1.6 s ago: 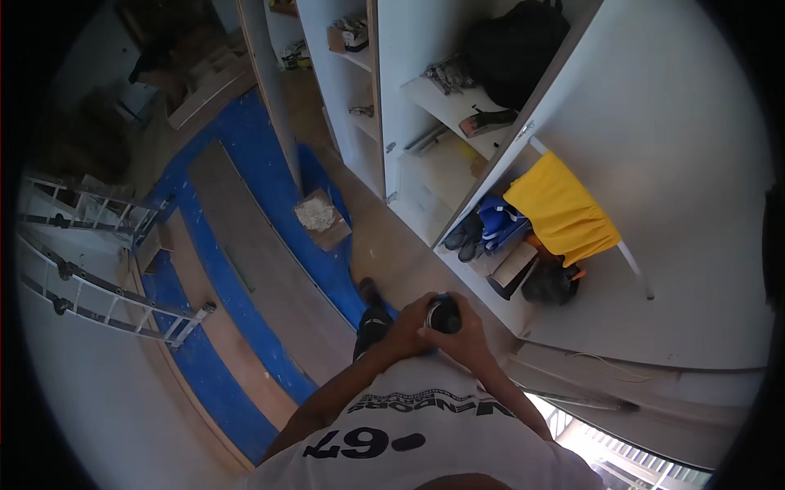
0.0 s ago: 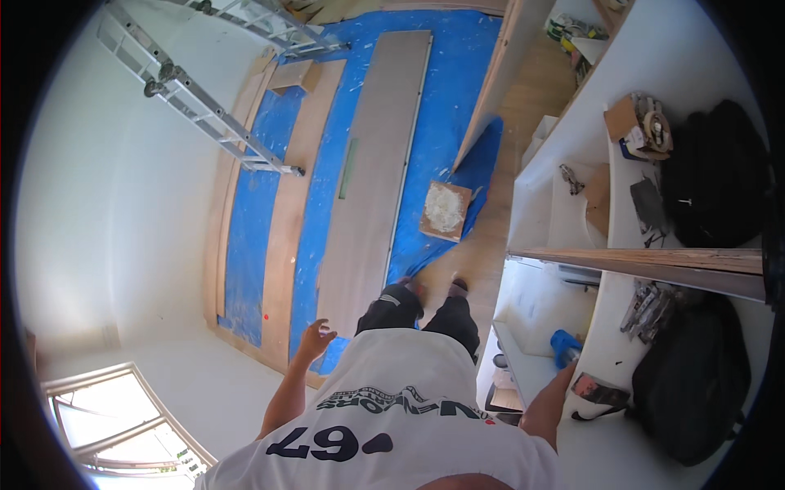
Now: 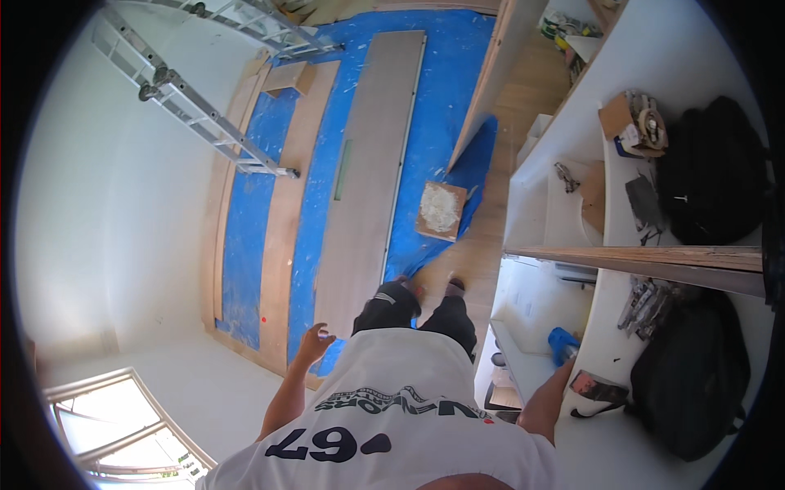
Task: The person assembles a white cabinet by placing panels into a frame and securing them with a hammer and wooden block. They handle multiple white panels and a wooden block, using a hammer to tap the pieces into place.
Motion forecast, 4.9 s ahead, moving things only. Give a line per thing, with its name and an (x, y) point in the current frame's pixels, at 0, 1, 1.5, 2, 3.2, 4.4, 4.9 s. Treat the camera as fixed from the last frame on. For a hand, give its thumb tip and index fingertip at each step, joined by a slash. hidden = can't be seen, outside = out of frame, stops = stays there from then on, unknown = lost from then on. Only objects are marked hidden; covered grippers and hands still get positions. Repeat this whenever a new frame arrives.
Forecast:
left hand: (333, 339)/(325, 326) (271, 230)/(273, 235) (286, 176)/(286, 179) (299, 112)/(301, 116) (312, 18)/(312, 23) outside outside
right hand: (579, 355)/(582, 368) (420, 248)/(428, 251) (399, 169)/(405, 176) (419, 75)/(421, 77) outside outside outside

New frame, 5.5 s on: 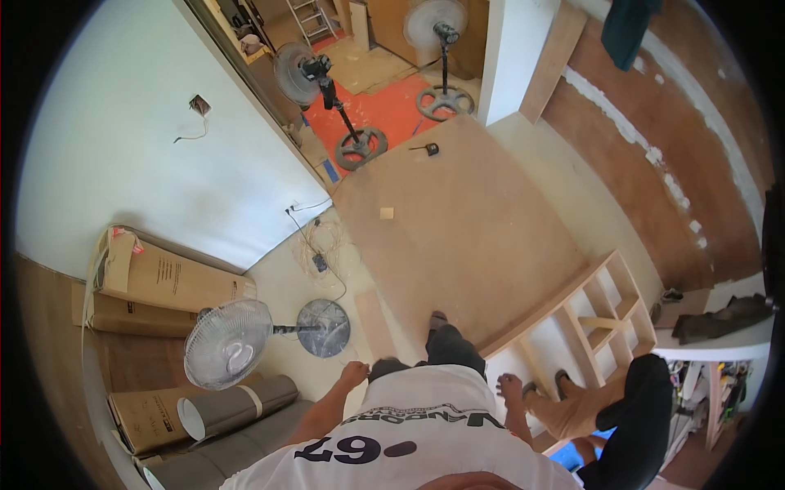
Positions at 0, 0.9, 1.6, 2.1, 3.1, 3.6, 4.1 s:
left hand: (367, 365)/(366, 369) (379, 206)/(379, 207) (393, 136)/(391, 142) (381, 67)/(379, 71) (356, 41)/(354, 44) (333, 43)/(330, 45) (325, 40)/(324, 44)
right hand: (500, 379)/(499, 378) (517, 227)/(517, 232) (493, 80)/(495, 82) (471, 108)/(474, 113) (402, 35)/(405, 37) (378, 21)/(380, 21) (358, 1)/(359, 0)

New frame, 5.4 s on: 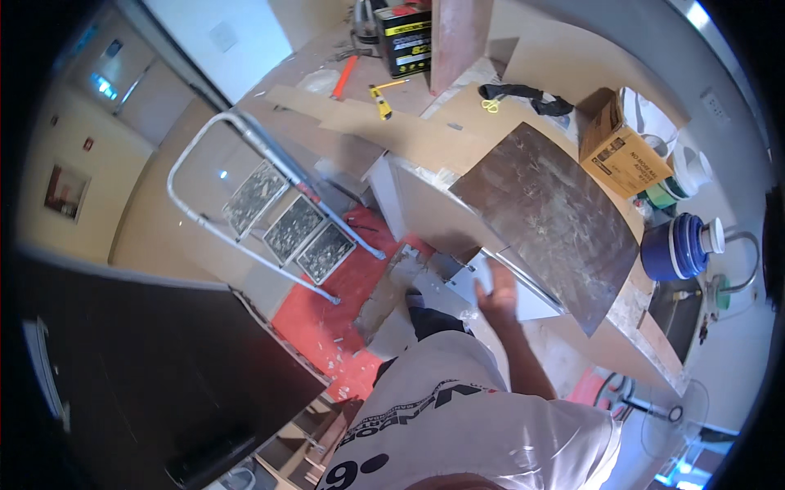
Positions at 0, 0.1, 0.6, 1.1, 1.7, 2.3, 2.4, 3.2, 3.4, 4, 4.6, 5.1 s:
white laminate sheet with dark brown back: (552, 218) (552, 218) (554, 212) (601, 121) (548, 302) (589, 321) (561, 325) (548, 363) (546, 365) (545, 348) (687, 315) (507, 183)
left hand: (361, 397)/(364, 401) (344, 381)/(348, 386) (337, 305)/(335, 311) (334, 236)/(334, 238) (364, 292)/(364, 291) (389, 279)/(385, 281) (396, 278)/(405, 275) (401, 325)/(416, 313) (398, 323)/(412, 312) (399, 309)/(411, 298) (411, 306)/(415, 299) (403, 215)/(406, 212)
right hand: (478, 290)/(489, 266) (513, 275)/(531, 243) (557, 264)/(563, 239) (686, 180)/(699, 182) (581, 401)/(589, 400) (564, 414)/(574, 407) (561, 410)/(570, 401) (552, 434)/(557, 413) (551, 434)/(555, 411) (550, 426)/(554, 399) (625, 402)/(635, 395) (504, 238)/(506, 218)

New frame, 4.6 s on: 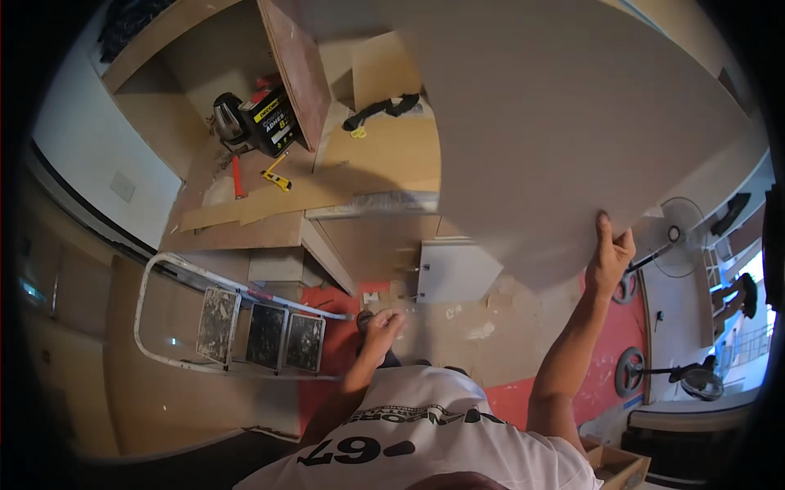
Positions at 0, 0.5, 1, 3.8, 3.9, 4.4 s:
white laminate sheet with dark brown back: (570, 129) (404, 177) (384, 169) stops
light wood-grain laminate sheet: (383, 67) (383, 67) (383, 67) (251, 80) (257, 92) (278, 62)
left hand: (401, 316)/(400, 311) (344, 257)/(344, 254) (330, 262)/(332, 264) (154, 294)/(164, 308) (155, 296)/(164, 310) (160, 306)/(162, 314)
right hand: (599, 220)/(601, 211) (428, 214)/(419, 199) (411, 96)/(407, 73) outside outside outside

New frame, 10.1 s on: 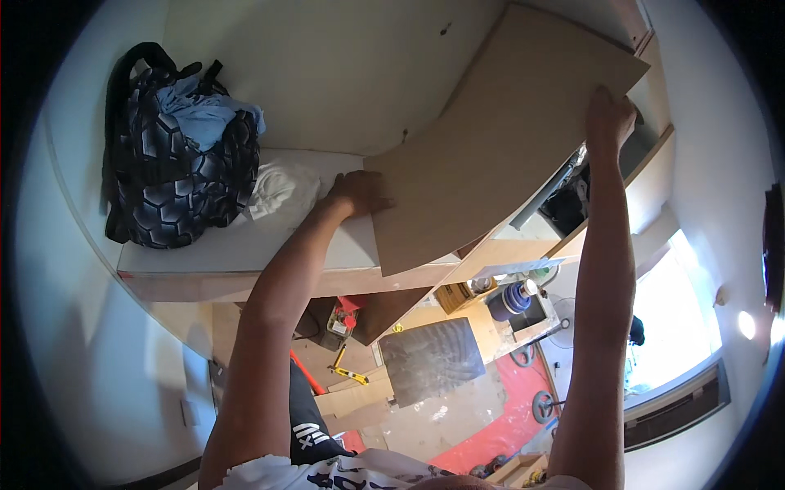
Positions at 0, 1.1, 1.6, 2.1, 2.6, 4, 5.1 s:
light wood-grain laminate sheet: (497, 147) (499, 152) (496, 150) (497, 152) (509, 239) (517, 342) (466, 296)
left hand: (392, 203)/(378, 180) (408, 222)/(393, 185) (403, 221)/(390, 189) (405, 219)/(391, 184) (393, 188)/(386, 172) (439, 176)/(424, 167) (429, 177)/(419, 168)
right hand: (599, 89)/(600, 88) (596, 93)/(619, 91) stops

